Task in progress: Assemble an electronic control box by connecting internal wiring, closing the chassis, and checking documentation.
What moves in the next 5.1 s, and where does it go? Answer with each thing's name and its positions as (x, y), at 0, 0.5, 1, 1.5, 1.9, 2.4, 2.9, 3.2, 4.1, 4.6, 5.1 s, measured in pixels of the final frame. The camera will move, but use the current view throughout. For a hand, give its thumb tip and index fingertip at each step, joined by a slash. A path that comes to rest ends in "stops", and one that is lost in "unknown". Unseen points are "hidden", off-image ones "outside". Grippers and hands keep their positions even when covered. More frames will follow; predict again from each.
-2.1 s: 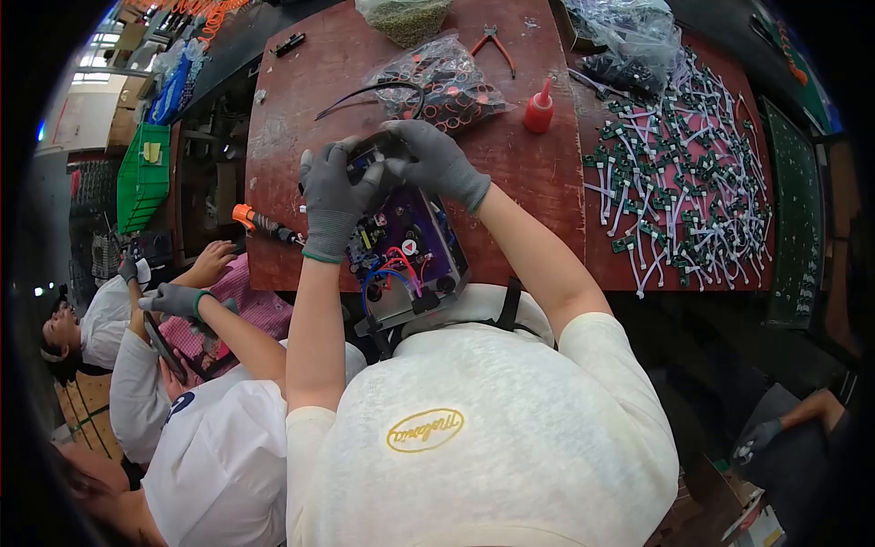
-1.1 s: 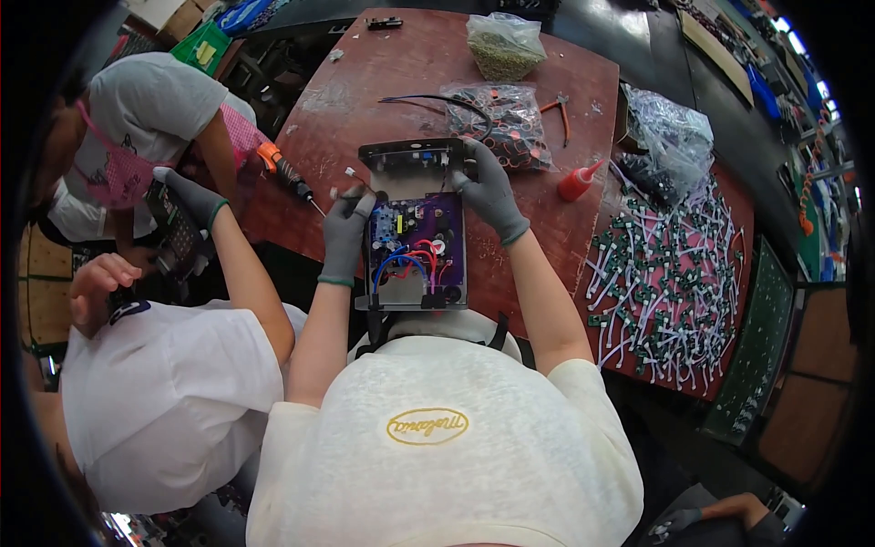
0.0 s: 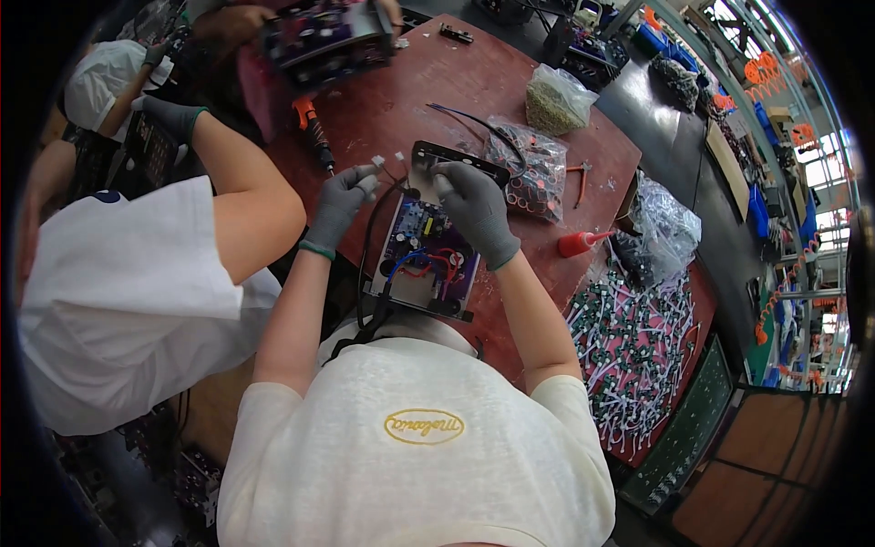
left hand: (371, 179)/(376, 166) (387, 183)/(399, 171) (391, 174)/(398, 171) (387, 173)/(394, 171) (430, 172)/(437, 159) (450, 176)/(454, 175) (445, 183)/(455, 144) (452, 186)/(460, 144) (452, 191)/(457, 150) (455, 188)/(455, 147) (449, 186)/(449, 147)
right hand: (441, 180)/(440, 174) (406, 172)/(406, 159) (410, 187)/(412, 180) (466, 176)/(462, 172) (462, 188)/(451, 187) (456, 196)/(460, 189) (462, 207)/(466, 214) (462, 210)/(468, 215) (464, 211)/(470, 211) (471, 202)/(490, 190) (465, 187)/(490, 161)

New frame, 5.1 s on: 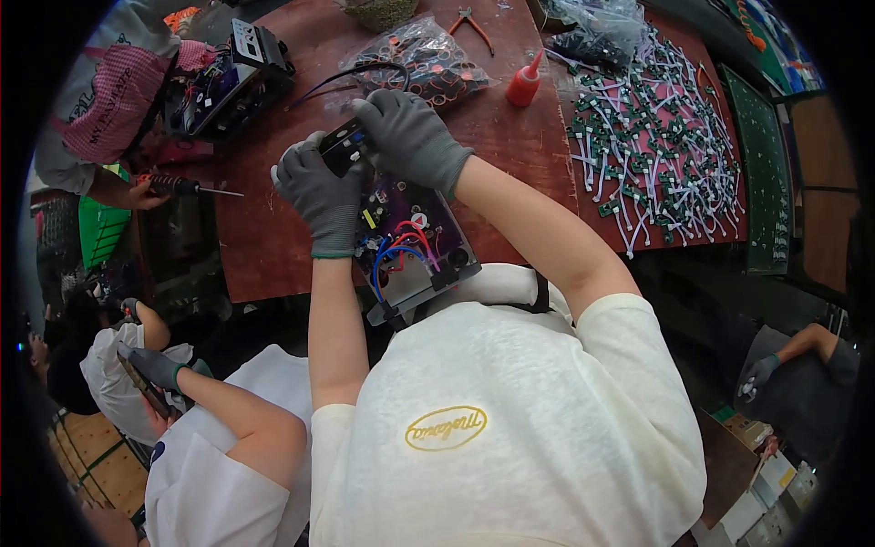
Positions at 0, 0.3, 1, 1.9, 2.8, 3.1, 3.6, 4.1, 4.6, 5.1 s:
left hand: (357, 161)/(320, 136) (358, 156)/(320, 137) (350, 161)/(313, 131) (280, 195)/(297, 170) (334, 162)/(316, 134) (338, 156)/(323, 128) (341, 149)/(326, 133) (339, 157)/(325, 135) stops
right hand: (368, 149)/(361, 109) (371, 145)/(361, 108) (371, 141)/(365, 101) (338, 206)/(331, 193) (358, 158)/(367, 163) (357, 154)/(368, 158) (359, 152)/(370, 159) (357, 151)/(366, 159) (365, 137)/(373, 146) (358, 145)/(356, 114)

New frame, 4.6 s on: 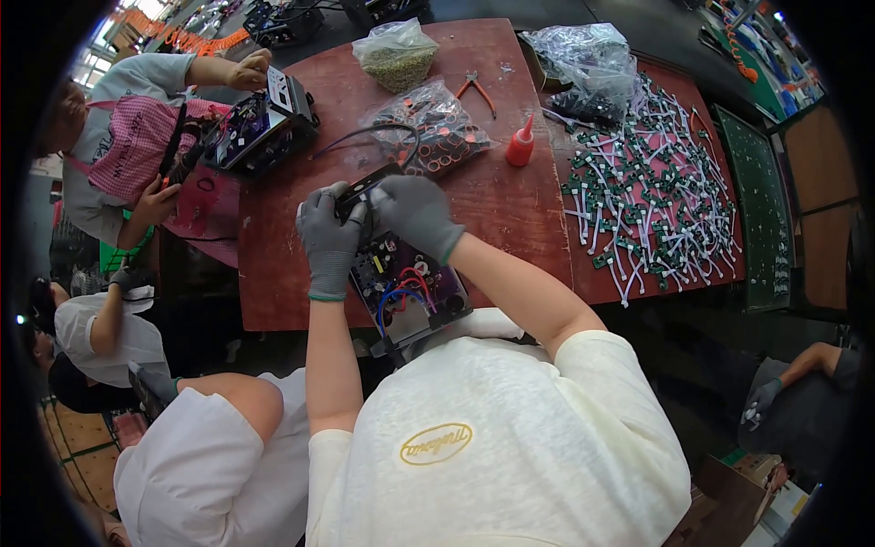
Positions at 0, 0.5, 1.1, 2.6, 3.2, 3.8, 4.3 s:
left hand: (356, 206)/(344, 187) (351, 204)/(341, 188) (291, 247)/(295, 240) (324, 237)/(323, 240) (341, 236)/(333, 250) stops
right hand: (377, 192)/(384, 200) (371, 199)/(371, 172) stops

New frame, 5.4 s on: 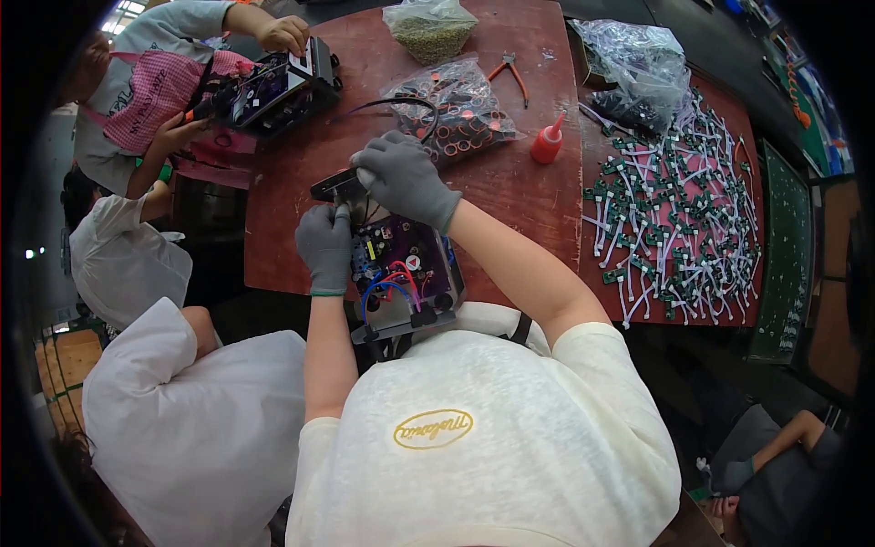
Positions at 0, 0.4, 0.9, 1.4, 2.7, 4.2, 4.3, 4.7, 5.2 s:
red glue squeeze bottle: (547, 144) (547, 144) (547, 144) (547, 144) (552, 131) (636, 134) (512, 127) (406, 106) (346, 128)
left hand: (344, 208)/(336, 221) (345, 210)/(338, 219) (375, 211)/(364, 218) (383, 211)/(374, 216) (381, 205)/(377, 213) (387, 204)/(381, 213) (385, 203)/(379, 213) (391, 205)/(383, 213) (394, 205)/(385, 211)
right hand: (366, 172)/(361, 162) (391, 155)/(387, 143) (397, 192)/(408, 187) (398, 197)/(409, 194) (541, 141)/(542, 134) (637, 157)/(675, 126) (533, 100)/(557, 91) (386, 79)/(410, 67) (341, 109)/(359, 83)

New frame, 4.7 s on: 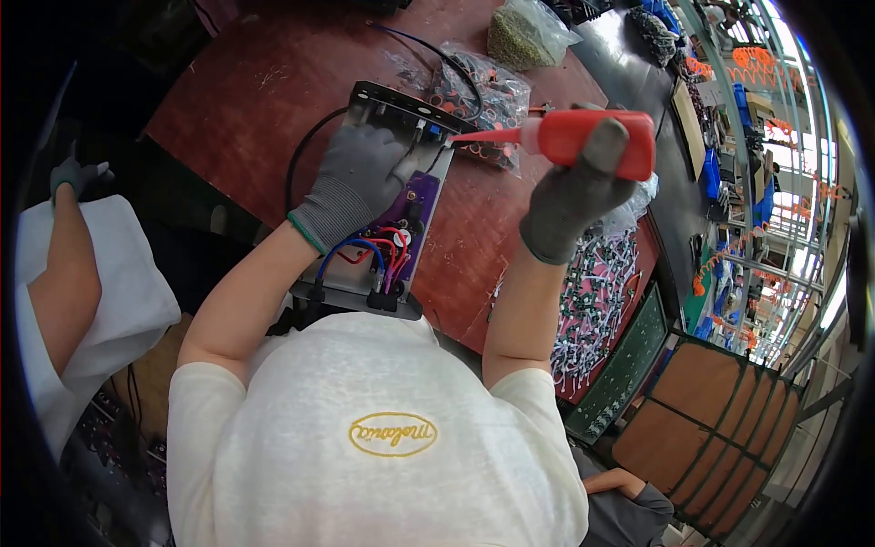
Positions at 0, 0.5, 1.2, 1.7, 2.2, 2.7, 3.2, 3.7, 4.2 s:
red glue squeeze bottle: (582, 141) (524, 95) (518, 90) (511, 86) (511, 87) (511, 85) (511, 84) (514, 86) (521, 104)
right hand: (617, 128)/(603, 116) (522, 70)/(550, 69) (514, 63)/(544, 63) (500, 61)/(540, 59) (501, 60)/(542, 58) unknown

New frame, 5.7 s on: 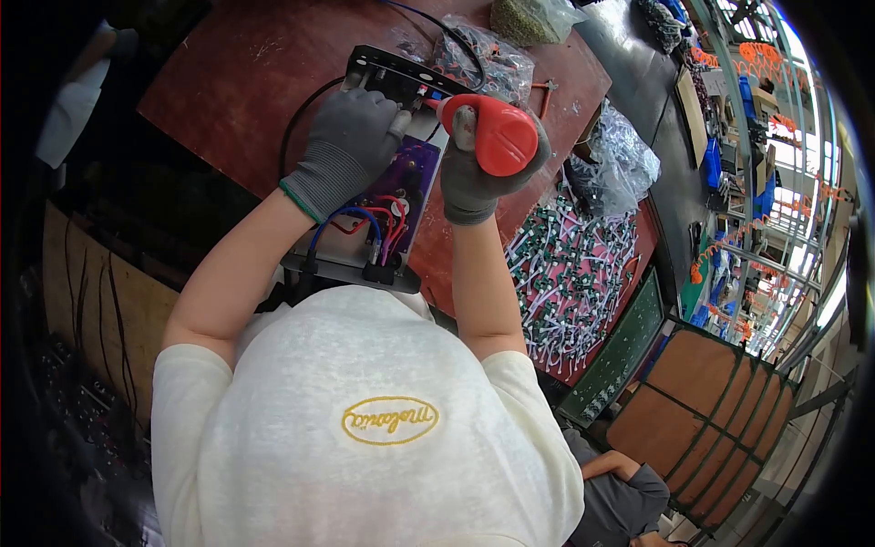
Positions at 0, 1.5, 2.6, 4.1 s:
open metal control box with purple circuit board: (379, 174) (382, 174) (360, 171) (313, 173)
red glue squeeze bottle: (488, 131) (491, 131) (554, 174) (499, 100)
left hand: (405, 113)/(385, 119) (406, 113)/(386, 120) (362, 24)/(373, 43) (275, 30)/(304, 41)
right hand: (442, 114)/(518, 113) (445, 113)/(520, 115) (594, 183)/(563, 174) (514, 88)/(508, 88)

